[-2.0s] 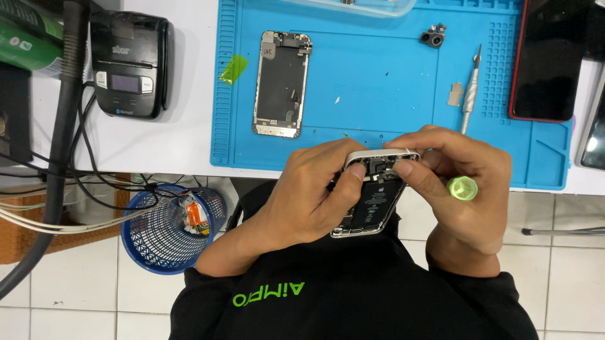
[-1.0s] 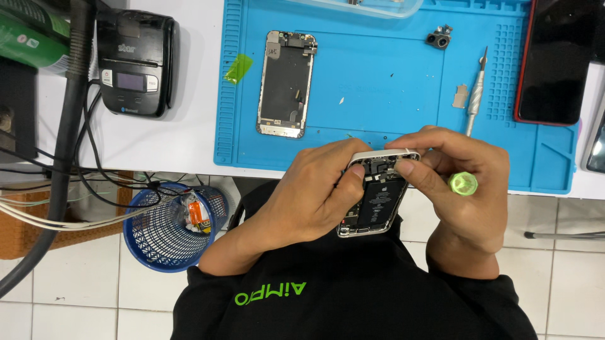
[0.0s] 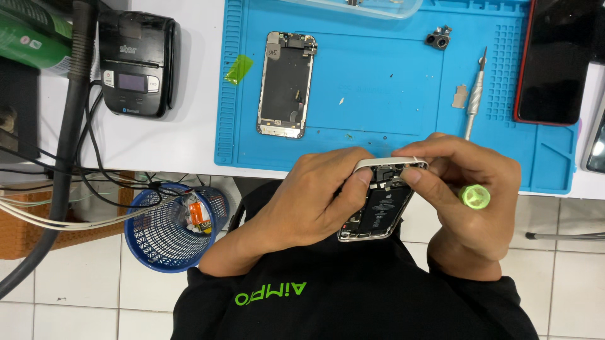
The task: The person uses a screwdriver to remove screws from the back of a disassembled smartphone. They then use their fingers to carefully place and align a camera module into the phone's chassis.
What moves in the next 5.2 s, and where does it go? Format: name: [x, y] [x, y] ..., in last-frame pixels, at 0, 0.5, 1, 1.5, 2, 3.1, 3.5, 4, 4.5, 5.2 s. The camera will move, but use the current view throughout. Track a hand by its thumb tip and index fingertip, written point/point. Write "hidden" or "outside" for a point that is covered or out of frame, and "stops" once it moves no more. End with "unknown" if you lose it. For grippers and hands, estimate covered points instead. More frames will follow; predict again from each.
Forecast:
opened white smartphone chassis: [382, 198] [383, 201] [381, 195] [380, 198] [383, 197] [386, 184] stops
silver screwdriver with green cap: [467, 194] [464, 194] [463, 187] [464, 191] [467, 193] [475, 196] [477, 195] [483, 191] [483, 192] [487, 193]
left hand: [368, 172]/[368, 184] [363, 176]/[378, 177] [363, 167]/[387, 162] [365, 172]/[385, 163] [364, 172]/[387, 167] [369, 155]/[380, 142] [369, 161]/[377, 148] [368, 167]/[380, 154] [372, 167]/[382, 156] [371, 164]/[386, 153]
right hand: [402, 170]/[401, 155] [400, 173]/[399, 156] [399, 161]/[400, 150] [400, 166]/[398, 150] [401, 167]/[403, 151] [408, 161]/[410, 140] [414, 164]/[411, 139] [421, 166]/[414, 144] stops

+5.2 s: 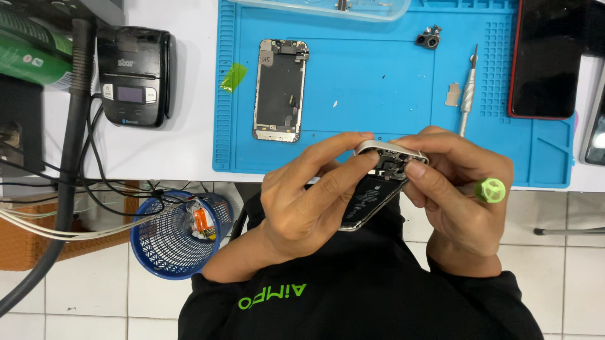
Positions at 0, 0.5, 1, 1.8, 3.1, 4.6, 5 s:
opened white smartphone chassis: [379, 185] [382, 189] [380, 187] [378, 193] [361, 193] [377, 204] [376, 204]
silver screwdriver with green cap: [476, 190] [477, 187] [469, 189] [465, 194] [428, 200] [440, 222] [446, 225]
left hand: [359, 166]/[373, 154] [364, 170]/[357, 143] [363, 164]/[379, 150] [366, 163]/[377, 144] [358, 188]/[389, 120] [374, 215]/[408, 156] [371, 215]/[407, 152]
right hand: [413, 167]/[404, 142] [420, 162]/[408, 142] [411, 166]/[399, 146] [407, 167]/[396, 142] [397, 159]/[397, 156] [394, 200]/[404, 197] [393, 206]/[405, 198]

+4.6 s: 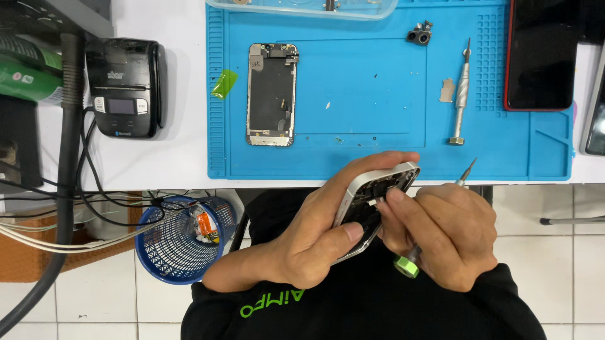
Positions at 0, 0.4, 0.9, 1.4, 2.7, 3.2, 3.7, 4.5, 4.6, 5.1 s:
opened white smartphone chassis: [369, 208] [368, 207] [367, 209] [368, 210] [356, 212] [357, 209] [359, 216] [349, 215] [348, 212] [359, 210]
silver screwdriver with green cap: [435, 223] [440, 226] [443, 221] [441, 213] [436, 214] [431, 191] [431, 204] [468, 189] [461, 193] [441, 176]
left hand: [362, 222]/[398, 158] [361, 221]/[396, 154] [359, 223]/[393, 155] [360, 219]/[395, 157] [352, 197]/[382, 151] [356, 208]/[376, 155] [358, 217]/[375, 161] [339, 193]/[373, 145] [335, 189]/[371, 140] [347, 199]/[373, 148]
right hand: [387, 202]/[398, 199] [387, 208]/[399, 200] [380, 209]/[394, 197] [386, 208]/[391, 191] [372, 173]/[381, 163] [365, 170]/[366, 160] [366, 184]/[370, 168] [401, 152]/[408, 140] [396, 164]/[396, 154] [375, 171]/[381, 172]

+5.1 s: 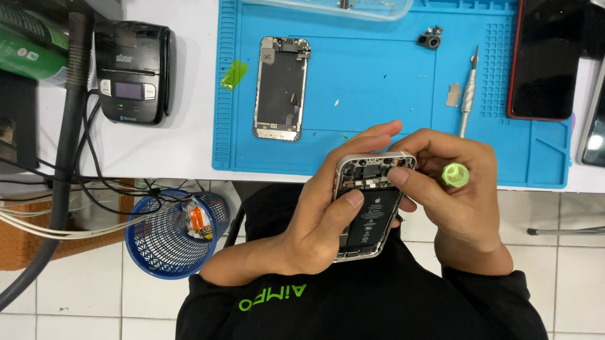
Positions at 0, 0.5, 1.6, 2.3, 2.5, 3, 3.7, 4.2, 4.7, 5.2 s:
opened white smartphone chassis: [371, 206] [372, 206] [375, 201] [381, 203] [381, 203] [375, 200] [379, 204] [374, 198] [376, 200] [383, 199]
silver screwdriver with green cap: [453, 176] [453, 174] [461, 181] [472, 192] [472, 185] [464, 187] [473, 174] [464, 176] [470, 172] [476, 165]
left hand: [363, 193]/[389, 144] [360, 193]/[388, 144] [358, 176]/[375, 143] [359, 186]/[381, 154] [358, 190]/[381, 153] [358, 182]/[367, 168] [360, 187]/[379, 157] [361, 175]/[366, 172] [362, 178]/[373, 173] [371, 177]/[368, 174]
right hand: [386, 169]/[392, 171] [388, 168]/[393, 171] [394, 169]/[399, 169] [400, 175]/[409, 176] [402, 174]/[407, 173] [395, 173]/[402, 174] [403, 169]/[404, 166] [396, 167]/[400, 167] [398, 167]/[402, 166] [405, 159]/[407, 163]

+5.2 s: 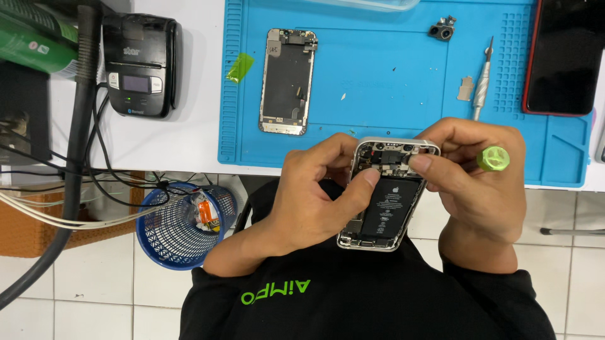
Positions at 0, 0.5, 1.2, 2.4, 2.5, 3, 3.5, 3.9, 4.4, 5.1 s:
opened white smartphone chassis: [388, 195] [387, 193] [395, 193] [367, 158] [370, 161] [395, 177] [403, 181] [406, 184] [407, 186] [399, 191]
silver screwdriver with green cap: [486, 161] [483, 171] [489, 176] [506, 102] [504, 102] [503, 114] stops
left hand: [375, 172]/[373, 169] [372, 168]/[360, 177] [375, 182]/[381, 163] [374, 148]/[366, 157] [375, 153]/[375, 154] [390, 183]/[371, 189] [395, 191]/[393, 185] [397, 192]/[394, 187] [397, 196]/[396, 190] [396, 198]/[397, 197]
right hand: [411, 154]/[413, 158] [408, 162]/[412, 163] [427, 163]/[426, 159] [504, 106]/[522, 68] [501, 102]/[524, 67] [418, 172]/[420, 147] [410, 179]/[418, 164] [413, 184]/[419, 167] [417, 190]/[417, 175] [414, 193]/[415, 173]

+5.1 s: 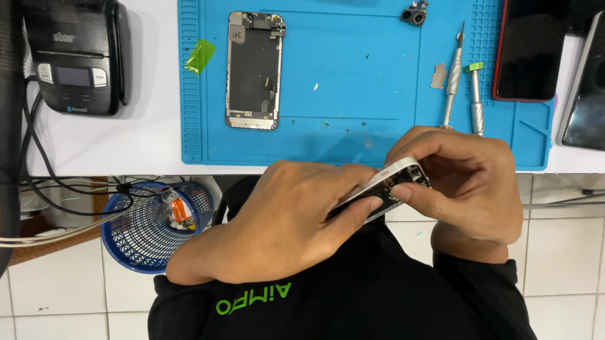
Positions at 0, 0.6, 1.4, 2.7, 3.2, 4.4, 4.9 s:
opened white smartphone chassis: [376, 192] [376, 193] [376, 180] [378, 190] [378, 193] [382, 167] [378, 170]
left hand: [374, 200]/[375, 198] [375, 201]/[374, 194] [374, 178]/[375, 156] [359, 150]/[378, 118] [356, 153]/[379, 121] [362, 154]/[376, 112] [362, 153]/[375, 112]
right hand: [392, 193]/[391, 171] [387, 180]/[391, 173] [407, 190]/[405, 154] [398, 174]/[396, 164] [399, 173]/[396, 168] [375, 146]/[430, 120] [382, 145]/[417, 127]

